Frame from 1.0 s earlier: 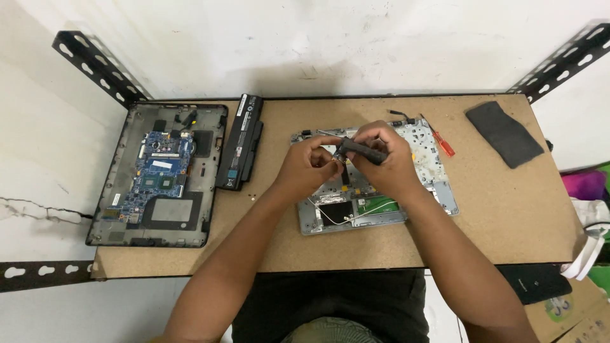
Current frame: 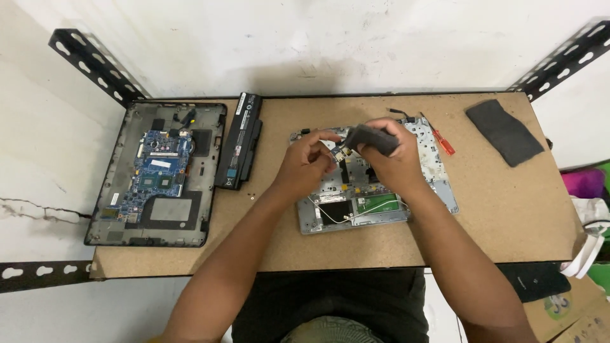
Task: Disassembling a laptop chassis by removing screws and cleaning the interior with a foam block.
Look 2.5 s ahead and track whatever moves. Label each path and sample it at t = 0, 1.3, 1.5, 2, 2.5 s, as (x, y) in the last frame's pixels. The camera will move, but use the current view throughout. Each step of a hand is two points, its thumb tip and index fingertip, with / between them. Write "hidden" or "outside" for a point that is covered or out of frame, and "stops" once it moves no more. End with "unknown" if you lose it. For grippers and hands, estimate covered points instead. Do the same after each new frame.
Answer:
small blue circuit board: (339, 152) (341, 152) (342, 152) (352, 143) (335, 141)
left hand: (325, 157)/(339, 139) (329, 154)/(340, 138) (330, 156)/(342, 141) (350, 158)/(337, 143) (336, 143)/(334, 144)
right hand: (363, 146)/(360, 131) (356, 151)/(354, 141) (358, 150)/(355, 141) (369, 136)/(372, 127) (356, 147)/(355, 140)

